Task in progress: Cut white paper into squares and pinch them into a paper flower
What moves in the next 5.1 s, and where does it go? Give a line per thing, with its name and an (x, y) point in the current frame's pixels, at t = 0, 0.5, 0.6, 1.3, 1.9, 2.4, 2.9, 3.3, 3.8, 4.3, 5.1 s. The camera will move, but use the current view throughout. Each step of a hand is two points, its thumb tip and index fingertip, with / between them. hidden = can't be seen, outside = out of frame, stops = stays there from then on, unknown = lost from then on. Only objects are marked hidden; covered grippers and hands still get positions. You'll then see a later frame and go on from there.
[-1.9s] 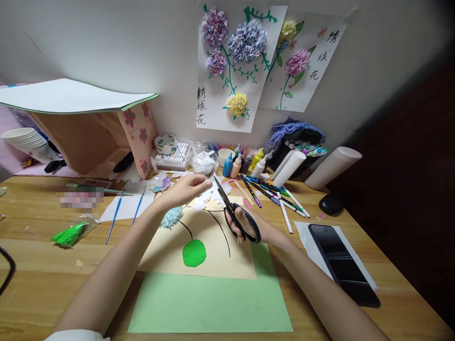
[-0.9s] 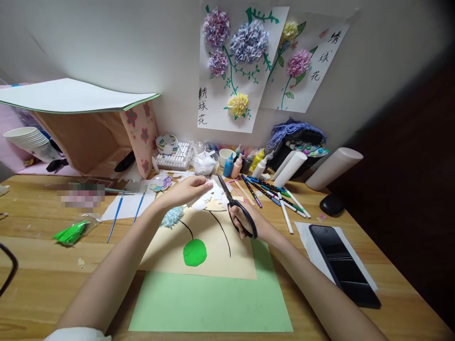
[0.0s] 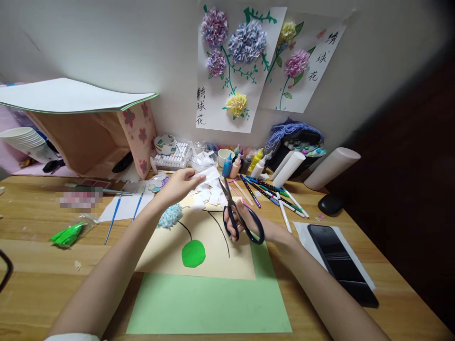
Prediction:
white paper strip: (210, 175) (217, 183) (218, 183) (215, 183) (215, 185) (212, 180) (213, 179) (215, 180) (216, 180) (216, 181) (208, 191)
left hand: (208, 177)/(196, 185) (213, 184)/(201, 192) (213, 184)/(201, 192) (214, 185)/(203, 193) (215, 187)/(203, 195) (211, 180)/(200, 190) (214, 180)/(203, 192) (214, 178)/(204, 191) (214, 179)/(204, 191) (215, 180)/(205, 193) (211, 189)/(208, 193)
right hand: (235, 198)/(227, 219) (229, 209)/(222, 226) (229, 208)/(223, 225) (233, 207)/(224, 224) (230, 209)/(226, 223) (237, 199)/(225, 217) (232, 208)/(222, 228) (229, 209)/(223, 226) (232, 208)/(222, 226) (224, 211)/(222, 223) (236, 196)/(230, 221)

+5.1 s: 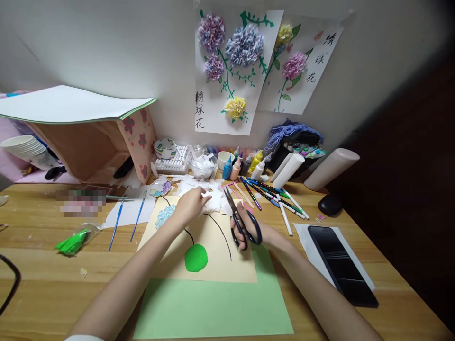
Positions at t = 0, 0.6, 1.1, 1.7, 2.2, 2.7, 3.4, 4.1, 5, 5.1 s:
black scissors: (237, 215) (264, 218) (242, 197) stops
small white paper square: hidden hidden hidden hidden (180, 180) (200, 180) (198, 177) (197, 174) (184, 167) (181, 165)
right hand: (237, 201)/(231, 225) (267, 226)/(277, 230) (208, 198)/(207, 199) (189, 196)/(188, 197) (191, 186)/(190, 188) (207, 181)/(207, 183) (217, 185)/(216, 185) (198, 176)/(198, 175) (209, 183)/(209, 180) (213, 190)/(211, 188)

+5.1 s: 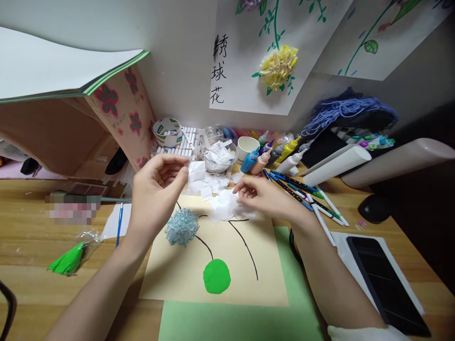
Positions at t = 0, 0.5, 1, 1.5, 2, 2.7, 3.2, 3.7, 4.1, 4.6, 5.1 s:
small white paper square: (197, 171) (197, 173) (196, 172) (188, 170) (234, 206) (232, 192) (223, 191) hidden hidden hidden hidden
left hand: (190, 169)/(187, 163) (191, 170)/(190, 163) (190, 170)/(189, 163) (182, 167)/(182, 160) (221, 208)/(228, 211) (227, 197)/(231, 195) (224, 190)/(222, 193) (204, 174)/(202, 179) (200, 174)/(198, 177) (198, 184)/(193, 184) (162, 172)/(161, 174)
right hand: (238, 198)/(234, 194) (248, 208)/(237, 210) (239, 181)/(238, 178) (212, 196)/(211, 202) (240, 197)/(242, 200) (232, 194)/(228, 198) (226, 192)/(224, 193) (269, 245)/(261, 235) (271, 240)/(260, 231) (264, 229)/(268, 218) (264, 229)/(270, 219)

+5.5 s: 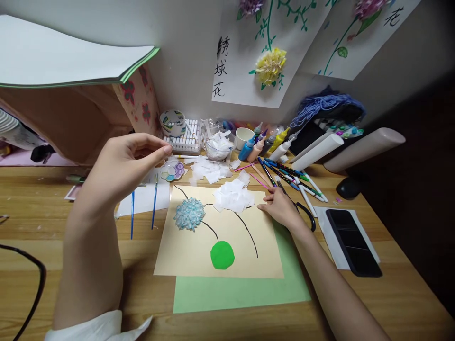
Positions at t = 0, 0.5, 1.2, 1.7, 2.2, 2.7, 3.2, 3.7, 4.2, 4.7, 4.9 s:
small white paper square: hidden hidden hidden hidden (198, 147) (206, 157) (220, 157) (214, 159) (211, 158) stops
left hand: (172, 147)/(172, 150) (198, 167)/(198, 169) (210, 183)/(212, 183) (213, 176)/(213, 180) (198, 146)/(192, 150) (207, 154)/(206, 162) (214, 161)/(213, 161) (214, 161)/(214, 164) (211, 160)/(209, 160) (204, 161)/(207, 161) (204, 161)/(206, 162)
right hand: (258, 204)/(265, 191) (243, 189)/(242, 184) (241, 189)/(238, 191) (263, 209)/(260, 200) (249, 172)/(243, 173) (210, 155)/(211, 148) (219, 153)/(224, 147) (214, 158)/(213, 157) (212, 161)/(207, 157) stops

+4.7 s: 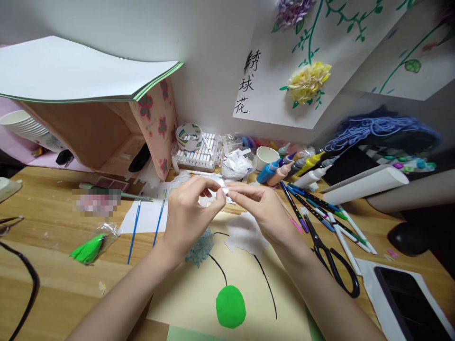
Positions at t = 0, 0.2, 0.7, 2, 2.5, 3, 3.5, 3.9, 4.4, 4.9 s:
small white paper square: (225, 190) (226, 191) (226, 191) (229, 188) (213, 179) (225, 185) (214, 178) (220, 183) (229, 185) (226, 189)
left hand: (219, 191)/(222, 192) (219, 191)/(221, 193) (219, 191)/(222, 193) (229, 194)/(230, 191) (211, 177)/(212, 178) (222, 183)/(221, 187) (209, 176)/(208, 181) (218, 179)/(215, 184) (232, 183)/(230, 185) (223, 191)/(224, 189)
right hand: (226, 193)/(220, 184) (227, 192)/(221, 184) (229, 192)/(223, 187) (229, 192)/(228, 191) (232, 183)/(233, 187) (230, 185)/(231, 190) (236, 183)/(240, 190) (236, 184)/(233, 182) (234, 188)/(227, 183) (229, 192)/(224, 185)

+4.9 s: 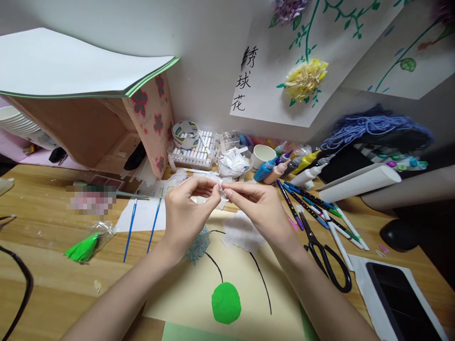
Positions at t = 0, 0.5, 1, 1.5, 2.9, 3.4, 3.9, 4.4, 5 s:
left hand: (218, 189)/(219, 187) (220, 192)/(224, 193) (222, 188)/(222, 191) (211, 183)/(208, 187) (225, 191)/(231, 190) (227, 191)/(231, 191) stops
right hand: (224, 190)/(219, 184) (226, 189)/(223, 190) (233, 187)/(230, 188) (241, 178)/(241, 180) (225, 188)/(225, 189) (226, 187)/(226, 191) stops

